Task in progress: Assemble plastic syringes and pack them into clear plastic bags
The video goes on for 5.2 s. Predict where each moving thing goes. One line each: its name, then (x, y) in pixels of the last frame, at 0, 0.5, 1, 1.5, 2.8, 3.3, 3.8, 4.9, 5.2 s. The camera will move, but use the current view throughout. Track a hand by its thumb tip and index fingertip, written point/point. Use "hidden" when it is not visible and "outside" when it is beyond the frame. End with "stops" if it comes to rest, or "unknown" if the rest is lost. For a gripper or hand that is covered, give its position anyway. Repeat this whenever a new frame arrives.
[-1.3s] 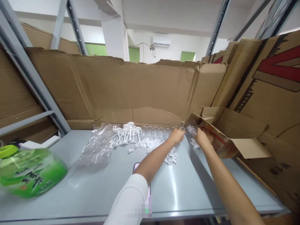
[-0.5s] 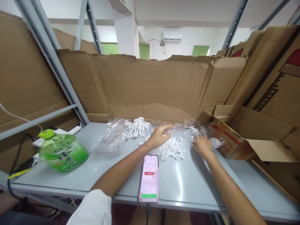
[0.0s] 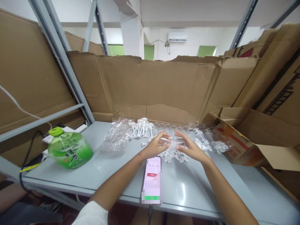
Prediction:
clear syringe barrel: (174, 142) (191, 140) (185, 140) (175, 145) (175, 148) (174, 148) (178, 148) stops
white syringe tip cap: hidden (150, 142) (153, 141) (161, 142) (162, 147) stops
left hand: (169, 146)/(170, 138) (151, 144)/(153, 142) (156, 142)/(155, 140) (162, 142)/(162, 139) (164, 146)/(162, 146) (164, 146)/(162, 148) (164, 150)/(164, 147) stops
right hand: (177, 147)/(175, 131) (190, 138)/(189, 134) (185, 143)/(186, 138) (178, 148)/(179, 141) (179, 153)/(177, 144) stops

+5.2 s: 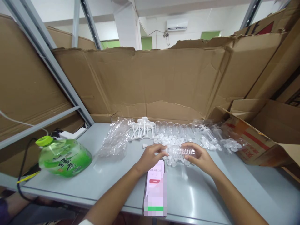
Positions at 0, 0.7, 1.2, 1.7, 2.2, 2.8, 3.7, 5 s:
clear syringe barrel: (182, 151) (180, 151) (180, 151) (179, 152) (179, 152) (180, 152) (179, 145) (188, 147)
left hand: (167, 153)/(166, 151) (169, 154)/(166, 152) (168, 153)/(166, 152) (167, 150)/(163, 150) (166, 148)/(164, 149) (167, 149)/(164, 150) (168, 155)/(164, 152) (148, 135)/(148, 135)
right hand: (184, 155)/(183, 146) (183, 150)/(181, 147) (182, 150)/(180, 147) (181, 156)/(180, 148) (180, 158)/(180, 147) (180, 159)/(180, 147) (190, 149)/(183, 149) (185, 147)/(185, 139)

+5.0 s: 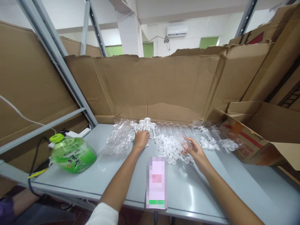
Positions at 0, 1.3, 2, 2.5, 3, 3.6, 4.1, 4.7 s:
clear syringe barrel: (187, 146) (177, 147) (175, 151) (178, 158) (181, 167) (185, 162) (184, 155) (184, 154)
white syringe tip cap: hidden hidden hidden hidden (195, 175) (189, 180) (183, 172) (181, 170)
white syringe plunger: (147, 125) (164, 142) (161, 145) (164, 152) (165, 153) (179, 145) (185, 140) (186, 139)
clear plastic bag: hidden hidden hidden hidden hidden (119, 136) (120, 135) (126, 134)
left hand: (149, 135)/(149, 135) (166, 147)/(164, 135) (169, 149)/(167, 145) (170, 162)/(171, 150) (172, 166)/(171, 149) (151, 134)/(151, 126) (118, 127)/(116, 123) (116, 118)/(113, 107)
right hand: (184, 145)/(184, 138) (182, 153)/(179, 142) (183, 153)/(178, 147) (178, 162)/(175, 153) (180, 163)/(175, 162) (186, 154)/(178, 146) (186, 149)/(181, 142) (186, 148)/(182, 140)

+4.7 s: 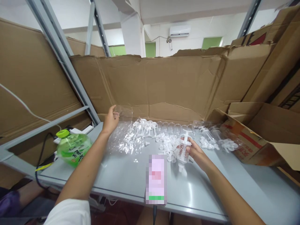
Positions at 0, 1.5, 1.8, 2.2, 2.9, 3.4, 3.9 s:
clear syringe barrel: (184, 152) (195, 135) (197, 136) (201, 138) (184, 145) (184, 135) (179, 141)
white syringe tip cap: (181, 167) (178, 133) (179, 134) hidden hidden hidden hidden
white syringe plunger: (186, 137) (214, 141) (216, 141) (222, 141) (201, 141) (196, 126) (194, 131)
clear plastic bag: (127, 131) (163, 120) (172, 127) (182, 135) (176, 146) (182, 138) (180, 138)
left hand: (119, 116)/(116, 106) (154, 125)/(149, 116) (164, 133)/(164, 125) (161, 136)/(163, 126) (180, 131)/(188, 134) (181, 126)/(192, 118) (180, 121)/(192, 109)
right hand: (186, 146)/(182, 139) (203, 140)/(203, 134) (202, 142)/(203, 133) (206, 145)/(207, 132) (193, 149)/(194, 133) (189, 136)/(191, 119) (191, 131)/(195, 125)

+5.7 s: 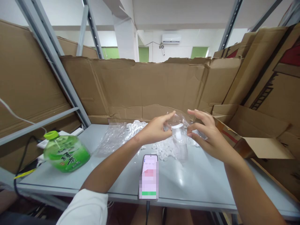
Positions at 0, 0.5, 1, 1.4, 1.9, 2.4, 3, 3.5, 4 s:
clear syringe barrel: (180, 148) (181, 157) (179, 154) (177, 155) (181, 163) (179, 156) (170, 151) (176, 143) (175, 139)
white syringe plunger: (178, 130) (180, 136) (180, 125) (179, 124) (185, 133) (185, 134) (178, 143) (189, 134) (189, 131)
clear plastic bag: (179, 140) (180, 157) (178, 166) (177, 171) (178, 167) (178, 156) (176, 141) (186, 133) (183, 133)
left hand: (172, 130)/(177, 111) (181, 129)/(181, 133) (180, 115)/(184, 115) (180, 114)/(178, 116) (188, 126)/(183, 127) (187, 132)/(187, 131) (181, 119)/(192, 119) (185, 125)/(181, 120) (178, 123)/(175, 127)
right hand: (190, 133)/(189, 135) (190, 140)/(187, 143) (195, 141)/(194, 144) (187, 150)/(189, 147) (190, 142)/(196, 144) (196, 135)/(200, 138) (187, 152)/(191, 126) (190, 137)/(190, 130) (185, 137)/(182, 128)

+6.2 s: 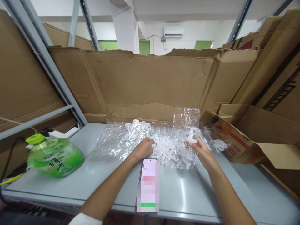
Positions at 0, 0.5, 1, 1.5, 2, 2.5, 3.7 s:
clear syringe barrel: (190, 150) (188, 162) (188, 164) (186, 154) (188, 153) (188, 153) (182, 165)
white syringe plunger: (191, 136) (182, 147) (182, 150) (185, 139) (187, 138) (187, 137) (178, 150)
clear plastic bag: (186, 137) (180, 150) (181, 153) (180, 143) (182, 141) (182, 140) (175, 154)
handful of small white nozzles: (153, 145) (153, 127) (165, 130) (182, 170) (182, 167) (182, 167) (180, 181)
handful of small white plastic pieces: hidden hidden hidden (161, 156) (159, 153) (158, 151) (160, 128)
left hand: (152, 147)/(155, 144) (153, 130)/(158, 125) (161, 132)/(171, 125) (156, 142)/(158, 139) (159, 158)/(162, 151) (155, 154)/(161, 149) (159, 130)/(168, 125)
right hand: (190, 142)/(189, 136) (183, 154)/(181, 144) (182, 157)/(177, 146) (185, 147)/(183, 139) (186, 144)/(184, 138) (186, 144)/(185, 137) (176, 156)/(174, 147)

